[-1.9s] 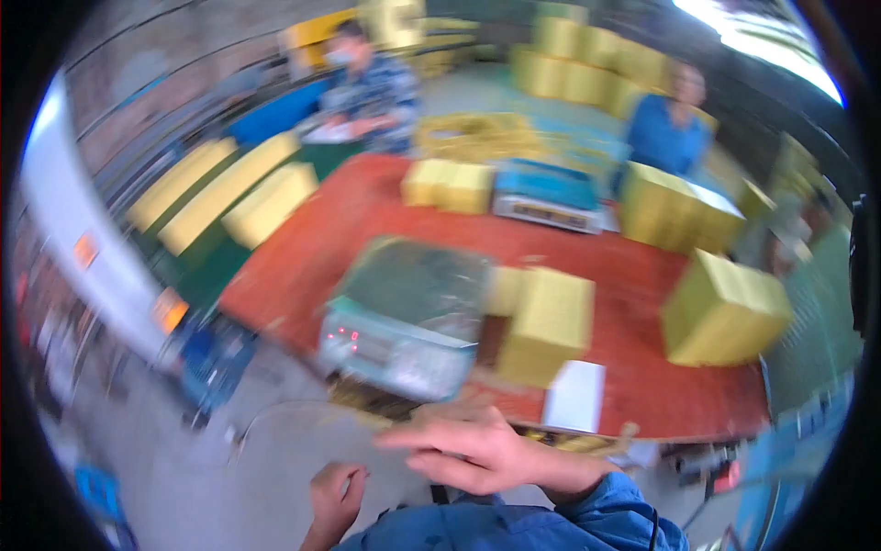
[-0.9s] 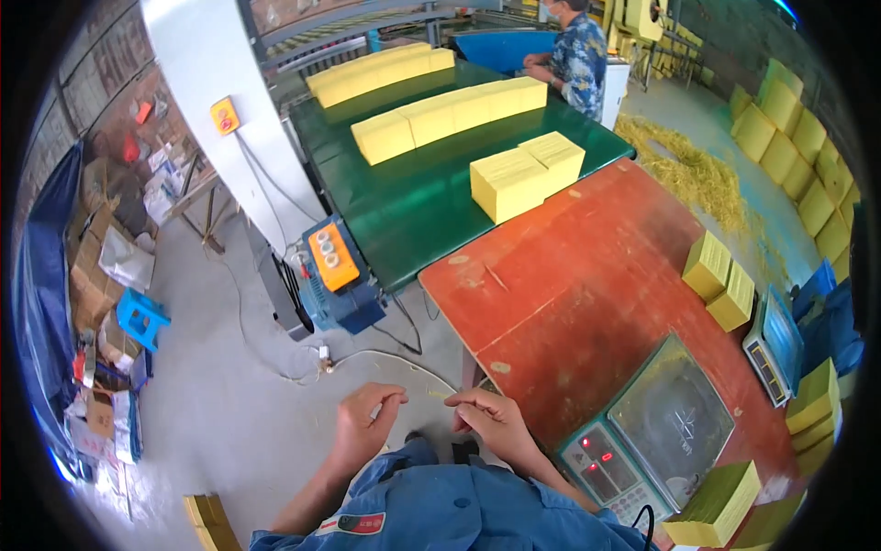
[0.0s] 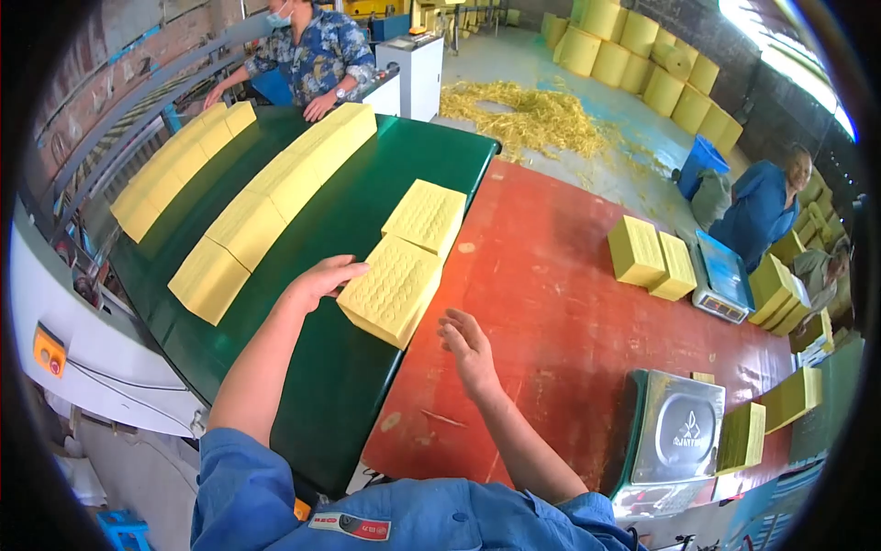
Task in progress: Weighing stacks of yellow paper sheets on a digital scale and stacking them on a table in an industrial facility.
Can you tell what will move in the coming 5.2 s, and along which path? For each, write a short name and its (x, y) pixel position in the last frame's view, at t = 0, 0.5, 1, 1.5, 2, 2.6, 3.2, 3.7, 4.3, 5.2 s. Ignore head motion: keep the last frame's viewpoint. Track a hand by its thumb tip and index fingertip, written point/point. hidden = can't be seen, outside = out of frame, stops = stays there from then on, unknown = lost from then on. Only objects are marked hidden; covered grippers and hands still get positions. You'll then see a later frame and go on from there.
yellow embossed paper stack: (390, 289) (396, 289) (492, 390) (543, 489) (575, 495) (551, 532) (731, 433) (729, 426) (713, 428) (709, 426)
left hand: (368, 268)/(362, 265) (382, 283)/(385, 286) (469, 381)/(466, 374) (525, 483)/(525, 463) (564, 496)/(583, 466) (521, 530)/(527, 491) (697, 427)/(708, 414) (680, 486)/(687, 491) (693, 484)/(725, 449) (480, 380)/(474, 365)
right hand: (447, 323)/(447, 308) (433, 306)/(442, 291) (515, 407)/(524, 390) (557, 500)/(563, 482) (550, 511)/(547, 501) (567, 540)/(547, 526) (741, 443)/(748, 430) (719, 438)/(723, 423) (708, 391)/(706, 369) (489, 339)/(481, 309)

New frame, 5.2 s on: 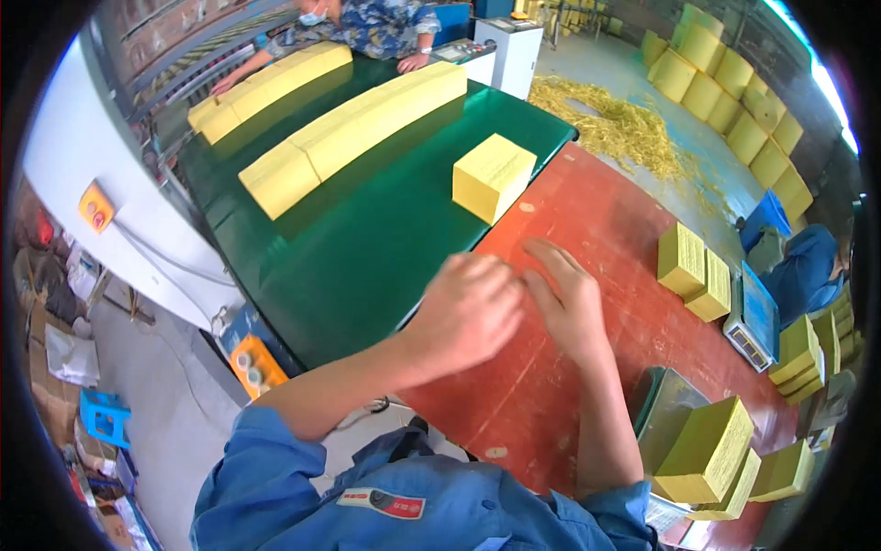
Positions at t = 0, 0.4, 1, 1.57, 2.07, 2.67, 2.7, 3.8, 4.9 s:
yellow embossed paper stack: (493, 178) (493, 178) (483, 210) (542, 415) (536, 427) (508, 455) (507, 453) (479, 453) (761, 448)
left hand: (515, 310)/(513, 294) (461, 186)/(450, 175) (445, 194)/(453, 201) (556, 365)/(569, 360) (503, 384)/(493, 349) (465, 458)/(473, 440) (463, 457)/(472, 441) (434, 450)/(452, 438) (774, 403)/(759, 406)
right hand: (533, 275)/(532, 246) (526, 155)/(539, 146) (504, 188)/(512, 202) (554, 460)/(582, 448) (552, 430)/(573, 400) (522, 472)/(548, 442) (522, 471)/(549, 442) (720, 419)/(720, 408) (748, 459)/(741, 443)

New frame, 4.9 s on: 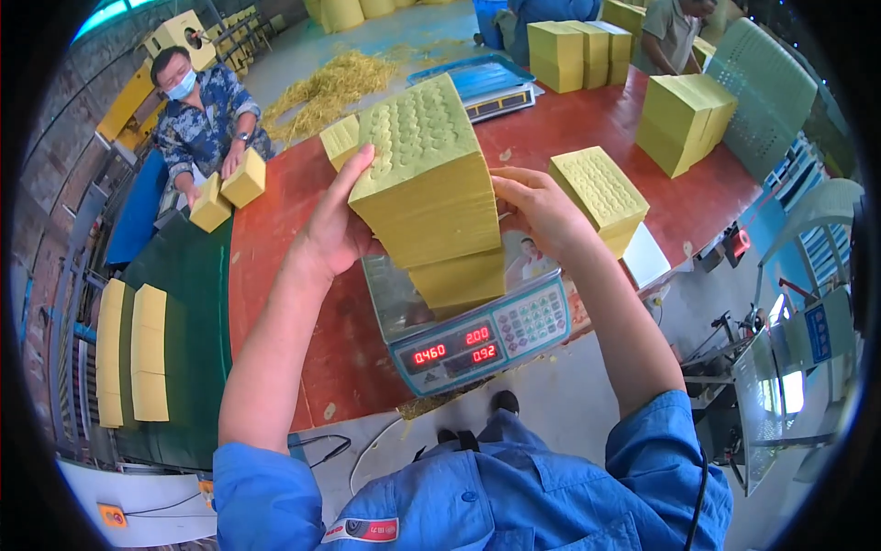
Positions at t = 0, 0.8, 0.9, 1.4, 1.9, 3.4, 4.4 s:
yellow embossed paper stack: (458, 275) (458, 275) (458, 275) (458, 275) (463, 281) (452, 247) (452, 247)
yellow embossed paper stack: (427, 172) (434, 177) (438, 180) (431, 182) (436, 189) (426, 171) (426, 171)
left hand: (364, 145)/(405, 154) (377, 156)/(411, 170) (385, 159)/(409, 173) (345, 172)/(390, 177) (370, 208)/(394, 192) (375, 480)/(396, 432) (382, 366)/(397, 341)
right hand: (490, 180)/(474, 181) (499, 191)/(480, 186) (500, 190)/(480, 185) (497, 191)/(483, 184) (523, 190)/(505, 178) (564, 442)/(546, 393) (564, 350)/(548, 316)

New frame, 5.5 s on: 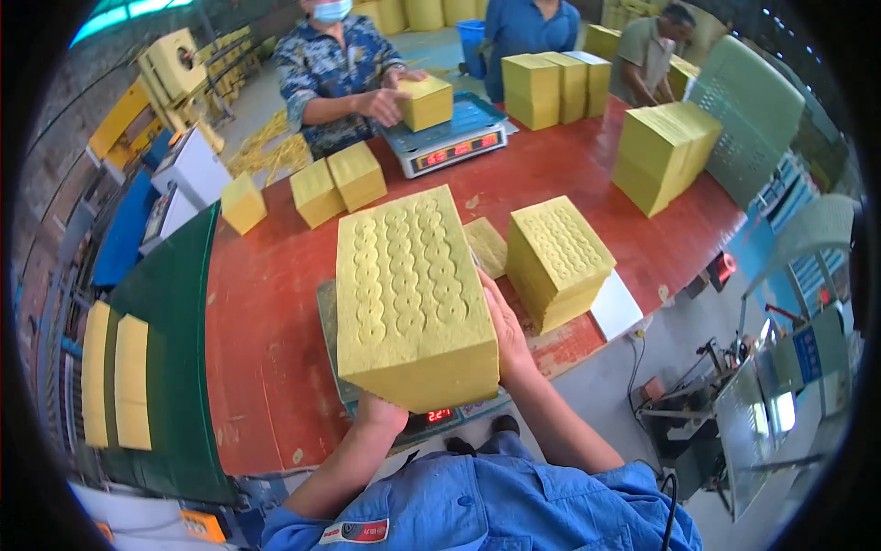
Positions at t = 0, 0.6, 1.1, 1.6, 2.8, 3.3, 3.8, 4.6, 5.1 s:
yellow embossed paper stack: (434, 386) (450, 388) (483, 399) hidden (681, 194) (639, 204) (641, 206) (614, 215) (604, 234)
yellow embossed paper stack: (416, 300) (417, 318) (437, 389) (705, 261) (671, 154) (629, 157) (630, 159) (598, 168) (582, 185)
left hand: (373, 347)/(387, 326) (396, 328)/(421, 272) (403, 475)/(431, 383) (749, 300)/(720, 253) (674, 189)/(660, 159) (648, 178)/(640, 144) (651, 167)/(635, 128) (624, 224)/(601, 211) (614, 233)/(603, 227)
right hand: (486, 291)/(471, 272) (496, 367)/(477, 359) (488, 396)/(455, 392) (662, 321)/(630, 316) (664, 257)/(664, 253) (625, 241)/(629, 239) (630, 247)/(633, 234) (685, 215)/(684, 211) (707, 169)/(704, 168)

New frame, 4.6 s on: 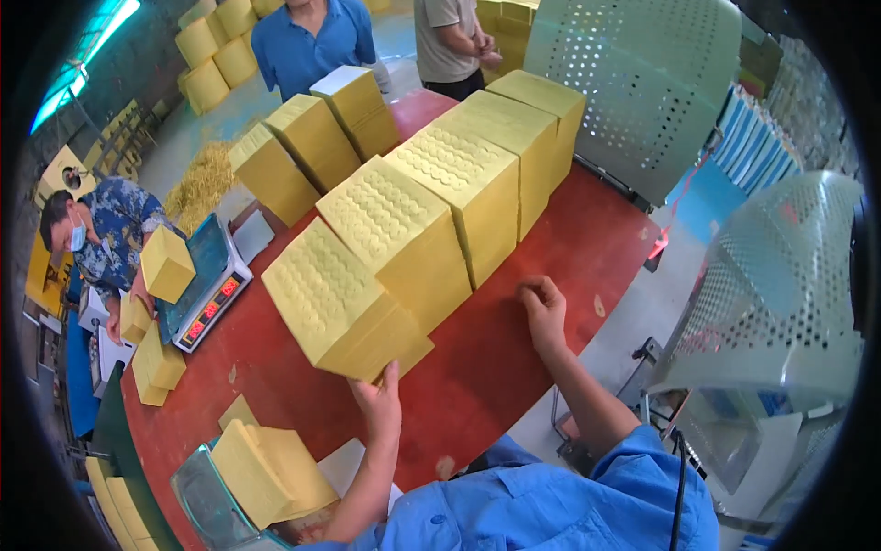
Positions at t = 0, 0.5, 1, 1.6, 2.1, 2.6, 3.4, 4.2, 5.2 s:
yellow embossed paper stack: (387, 346) (378, 379) (398, 359) (337, 292) (329, 276) (312, 255) stops
yellow embossed paper stack: (335, 300) (315, 341) (342, 317) (290, 247) (287, 232) (279, 209) stops
tall yellow paper stack: (399, 241) (399, 241) (397, 239) (347, 195) (342, 182) (349, 178) stops
tall yellow paper stack: (464, 196) (464, 196) (463, 191) (406, 159) (402, 148) (396, 142) stops
tall yellow paper stack: (512, 152) (512, 152) (512, 152) (452, 127) (446, 116) (437, 115) stops
tall yellow paper stack: (546, 117) (546, 117) (546, 117) (488, 96) (480, 89) (473, 91) stops
left hand: (393, 366)/(360, 353) (382, 382)/(370, 372) (407, 367)/(389, 359) (344, 296)/(333, 288) (338, 282)/(309, 277) (410, 411)/(412, 405) outside outside outside
right hand: (525, 291)/(521, 285) (579, 169)/(577, 164) (577, 154)/(562, 149) (521, 126)/(512, 124) (515, 123)/(510, 121) (490, 211)/(484, 214) outside outside outside

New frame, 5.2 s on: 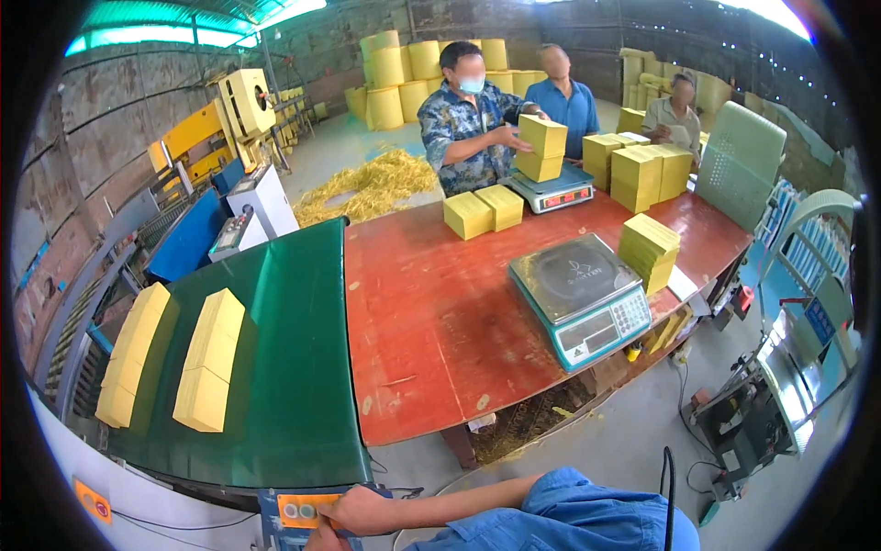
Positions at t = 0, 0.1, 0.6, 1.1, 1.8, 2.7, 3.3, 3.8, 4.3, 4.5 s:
left hand: (339, 531)/(319, 516) (338, 530)/(323, 519) (347, 526)/(335, 524) (342, 523)/(331, 517) (346, 517)/(343, 515) (335, 524)/(329, 526) (334, 523)/(328, 525) (335, 526)/(329, 526) (335, 529)/(322, 522) (334, 525)/(323, 520)

